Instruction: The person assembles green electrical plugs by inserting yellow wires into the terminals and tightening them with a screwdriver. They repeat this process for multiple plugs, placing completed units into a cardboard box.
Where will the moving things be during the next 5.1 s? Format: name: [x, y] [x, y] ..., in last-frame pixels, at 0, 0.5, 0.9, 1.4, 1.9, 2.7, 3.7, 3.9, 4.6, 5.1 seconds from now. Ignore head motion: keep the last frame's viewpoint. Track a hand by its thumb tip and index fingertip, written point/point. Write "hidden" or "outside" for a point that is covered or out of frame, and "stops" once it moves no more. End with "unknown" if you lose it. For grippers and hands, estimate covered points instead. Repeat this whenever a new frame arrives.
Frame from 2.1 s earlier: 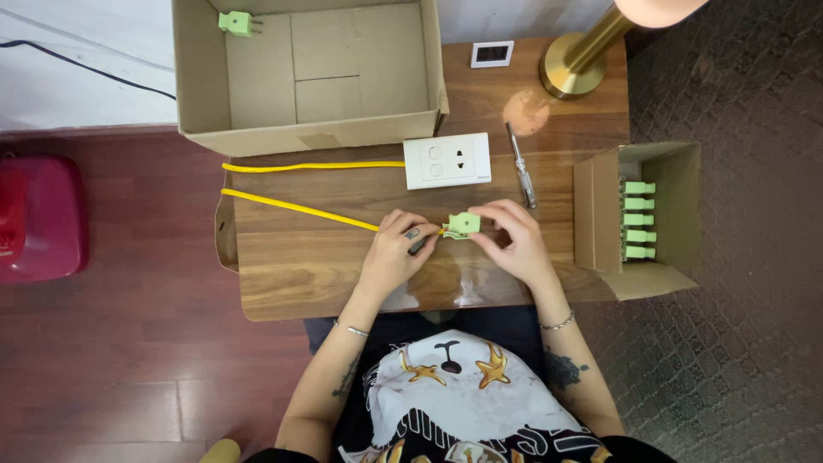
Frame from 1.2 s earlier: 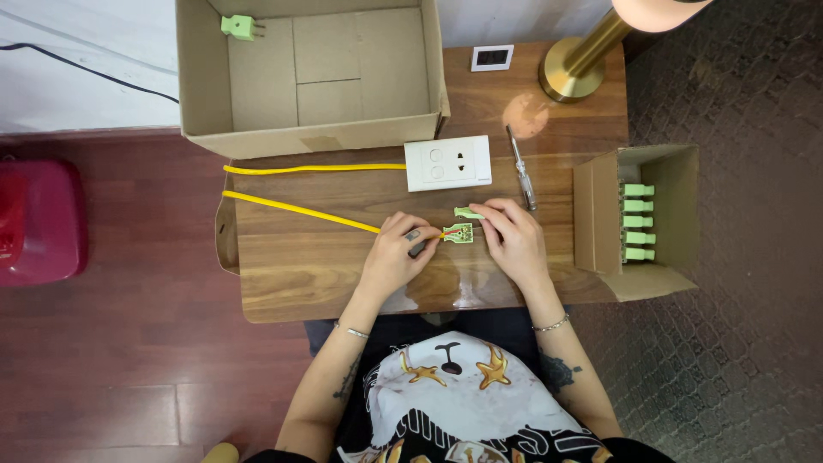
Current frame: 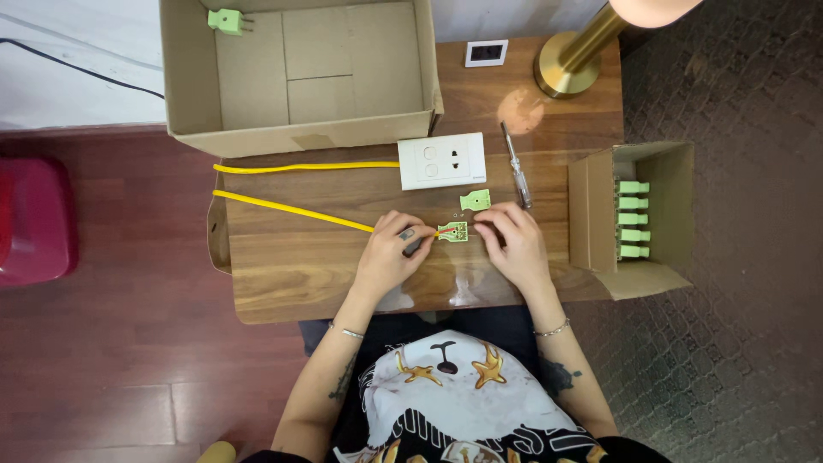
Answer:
left hand: [428, 239]/[433, 234] [428, 237]/[433, 234] [427, 238]/[434, 234] [428, 239]/[433, 234] [428, 238]/[433, 235] [426, 241]/[431, 237] [414, 242]/[429, 237] [414, 240]/[426, 236] [431, 201]/[440, 199] [431, 218]/[437, 207]
right hand: [477, 225]/[475, 220] [472, 227]/[471, 227] [481, 219]/[479, 218] [471, 235]/[471, 231] [472, 238]/[472, 236] [471, 236]/[471, 224] [466, 241]/[466, 223] stops

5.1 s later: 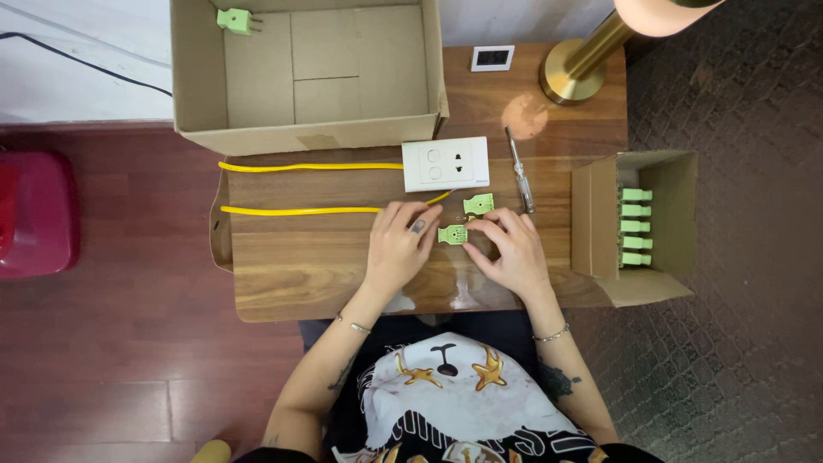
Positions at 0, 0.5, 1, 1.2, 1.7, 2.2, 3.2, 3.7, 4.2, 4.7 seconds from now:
left hand: [433, 221]/[440, 211] [449, 244]/[450, 223] stops
right hand: [467, 245]/[467, 227] [481, 232]/[481, 228] [478, 235]/[479, 232] [472, 240]/[471, 236] [473, 236]/[472, 233] [487, 223]/[486, 221] [473, 230]/[473, 228] [482, 224]/[480, 217] [484, 219]/[479, 206] [487, 213]/[485, 199]

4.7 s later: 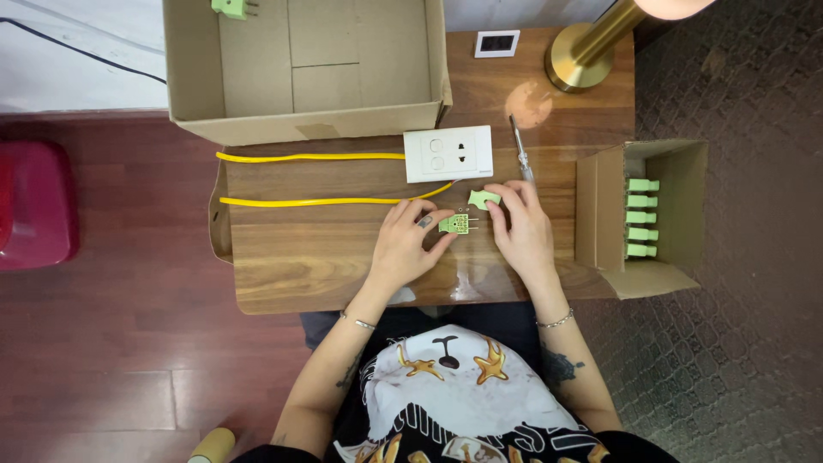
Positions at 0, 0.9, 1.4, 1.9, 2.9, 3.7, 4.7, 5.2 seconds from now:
green plug cover half: [484, 199] [482, 205] [455, 226] stops
left hand: [452, 235]/[453, 214] [449, 236]/[453, 214] [445, 239]/[450, 205] [444, 239]/[449, 206] [450, 238]/[451, 223] [450, 226]/[457, 224] [435, 222]/[434, 217] [435, 219]/[433, 216]
right hand: [490, 203]/[488, 189] [481, 217]/[488, 195] [456, 237]/[457, 214] [456, 236]/[456, 215] [461, 234]/[461, 223] [468, 238]/[468, 233] stops

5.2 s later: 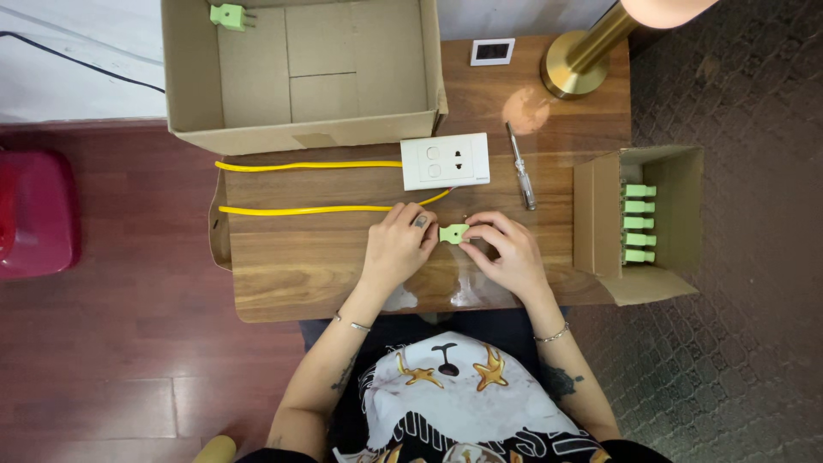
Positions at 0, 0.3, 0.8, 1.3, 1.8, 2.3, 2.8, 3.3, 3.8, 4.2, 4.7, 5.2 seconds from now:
green plug cover half: [454, 234] [458, 234] [461, 233] [459, 232] [458, 234] [459, 234] [450, 217] [451, 211] stops
green plug base half: [454, 233] [458, 233] [461, 233] [459, 232] [458, 232] [459, 234] [449, 215] [450, 208] stops
left hand: [433, 227]/[431, 224] [447, 236]/[446, 229] [452, 238]/[454, 233] [455, 247]/[455, 243] [442, 242]/[452, 234] [442, 239]/[456, 231] [447, 231]/[447, 212] [448, 221]/[446, 210] stops
right hand: [465, 244]/[464, 237] [464, 243]/[465, 235] [465, 244]/[465, 235] [465, 243]/[465, 234] [463, 246]/[468, 232] [464, 245]/[469, 230] [483, 220]/[479, 209] [469, 222]/[467, 213] [476, 220]/[471, 215] [474, 215]/[460, 211] [461, 215]/[456, 214] [460, 214]/[455, 213]

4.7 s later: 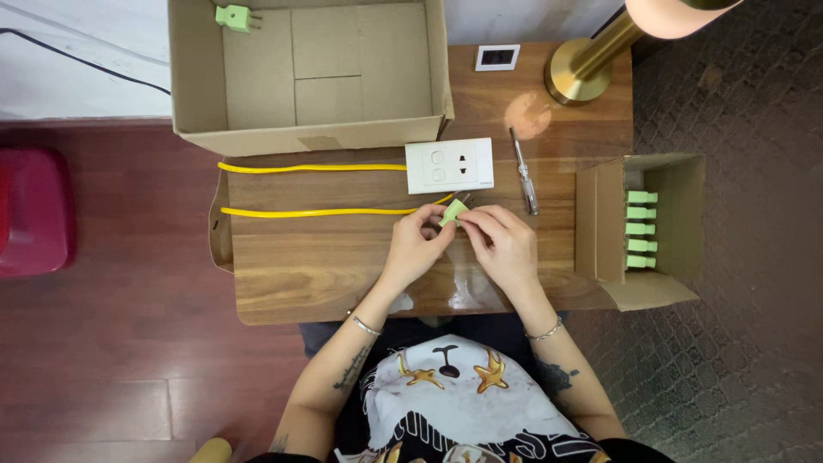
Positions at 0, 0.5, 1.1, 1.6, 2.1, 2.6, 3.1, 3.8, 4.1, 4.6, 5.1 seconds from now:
clear-handled screwdriver: [523, 170] [523, 170] [523, 170] [523, 171] [543, 210] [497, 244] [490, 240] [488, 237] [489, 234] [485, 232] [487, 228]
right hand: [465, 220]/[461, 220] [465, 220]/[460, 219] [465, 220]/[459, 219] [521, 195]/[536, 189] [545, 218]/[554, 211] [504, 251]/[504, 248] [496, 250]/[499, 246] [490, 248]/[499, 236] [493, 243]/[505, 235] [494, 242]/[498, 234] [496, 241]/[505, 233]

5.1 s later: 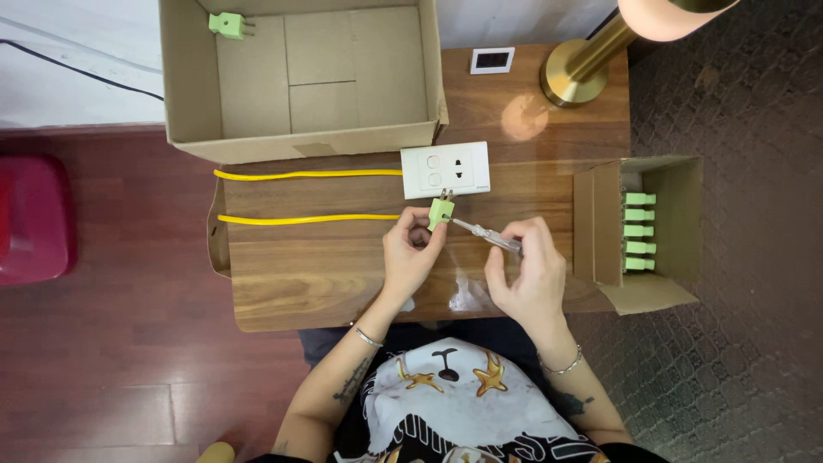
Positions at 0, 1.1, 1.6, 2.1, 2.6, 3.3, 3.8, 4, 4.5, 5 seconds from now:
right hand: [493, 246]/[502, 238] [495, 241]/[502, 227] [497, 247]/[499, 240] [488, 247]/[500, 251] [489, 248]/[495, 246] [492, 250]/[493, 244] [480, 244]/[494, 248] [484, 243]/[498, 252] [489, 258]/[490, 250] [491, 256]/[491, 248]

